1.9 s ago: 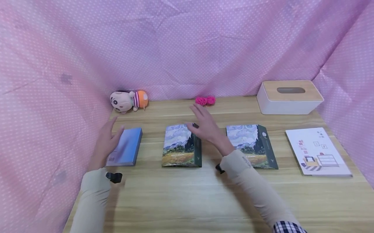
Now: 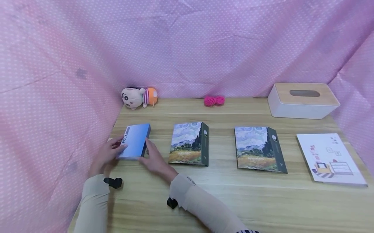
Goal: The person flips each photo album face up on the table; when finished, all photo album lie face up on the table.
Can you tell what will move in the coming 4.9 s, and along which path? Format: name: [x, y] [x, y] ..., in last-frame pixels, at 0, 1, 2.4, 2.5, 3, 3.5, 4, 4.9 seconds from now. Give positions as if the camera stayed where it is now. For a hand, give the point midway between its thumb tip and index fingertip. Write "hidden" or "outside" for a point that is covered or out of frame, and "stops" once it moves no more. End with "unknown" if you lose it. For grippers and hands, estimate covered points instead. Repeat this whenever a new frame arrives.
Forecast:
blue Polaroid photo album: [134, 141] [138, 134] [130, 132] [129, 132] [126, 132] [125, 134] [127, 137] [126, 141]
left hand: [122, 141] [127, 136] [122, 127] [121, 127] [116, 129] [114, 132] [111, 137] [110, 142]
right hand: [139, 148] [137, 139] [129, 137] [128, 137] [124, 141] [126, 144] [129, 147] unknown

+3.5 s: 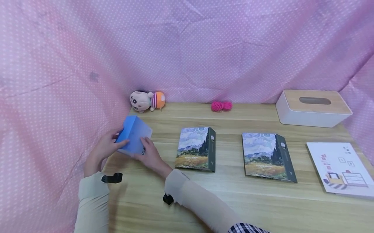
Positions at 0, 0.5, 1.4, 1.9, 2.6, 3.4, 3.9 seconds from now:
blue Polaroid photo album: [134, 136] [135, 139] [134, 143] stops
left hand: [122, 133] [119, 139] [118, 144] [117, 146] [114, 133] [156, 135] [178, 146]

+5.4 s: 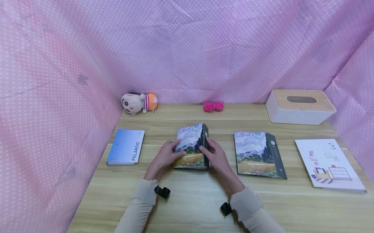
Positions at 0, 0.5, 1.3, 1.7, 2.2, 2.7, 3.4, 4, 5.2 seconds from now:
green landscape-painting photo album: [191, 147] [192, 145] [190, 141] [184, 141] [179, 141] [173, 142] [167, 146] [165, 147] [164, 148]
left hand: [182, 146] [185, 146] [183, 135] [179, 131] [173, 130] [169, 132] [155, 137] [152, 139] [152, 139]
right hand: [202, 142] [203, 139] [196, 133] [189, 132] [184, 136] [177, 141] [174, 149] stops

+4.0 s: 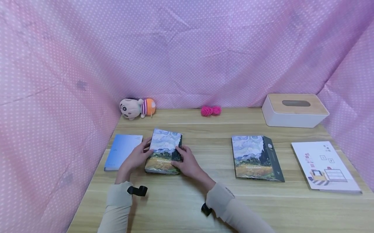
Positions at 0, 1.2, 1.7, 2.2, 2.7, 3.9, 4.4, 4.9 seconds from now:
left hand: [151, 144] [150, 143] [166, 136] [197, 144] [218, 154] [238, 161] stops
right hand: [171, 154] [171, 155] [194, 147] [225, 146] [249, 150] [268, 152] [269, 149] [268, 146]

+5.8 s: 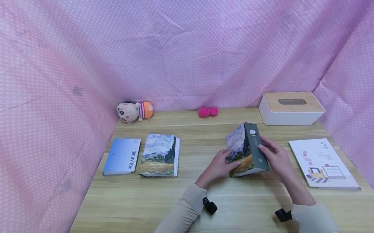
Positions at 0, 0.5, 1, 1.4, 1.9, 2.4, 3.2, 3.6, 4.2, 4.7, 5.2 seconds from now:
green landscape-painting photo album: [247, 150] [243, 148] [236, 147] [232, 146] [222, 147] [216, 149] [211, 153] [208, 153] stops
left hand: [237, 156] [237, 145] [232, 141] [228, 141] [221, 140] [209, 142] [196, 148] [192, 151] [190, 150] [200, 143] [229, 146]
right hand: [261, 141] [254, 139] [244, 141] [240, 143] [228, 148] [221, 152] [216, 158] [214, 160] [214, 161] [222, 158] [255, 152]

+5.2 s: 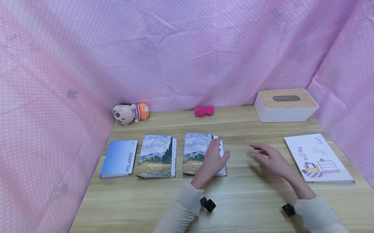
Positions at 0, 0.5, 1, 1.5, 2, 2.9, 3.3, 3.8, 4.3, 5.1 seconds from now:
white cartoon-illustrated photo album: [317, 158] [317, 158] [317, 158] [317, 158] [316, 157] [317, 157] [318, 156] [318, 154] [318, 154] [317, 150]
left hand: [225, 144] [252, 149] [277, 158] [297, 165] unknown
right hand: [251, 150] [295, 149] [330, 152] [335, 152] [333, 155] [338, 159] [340, 157] unknown

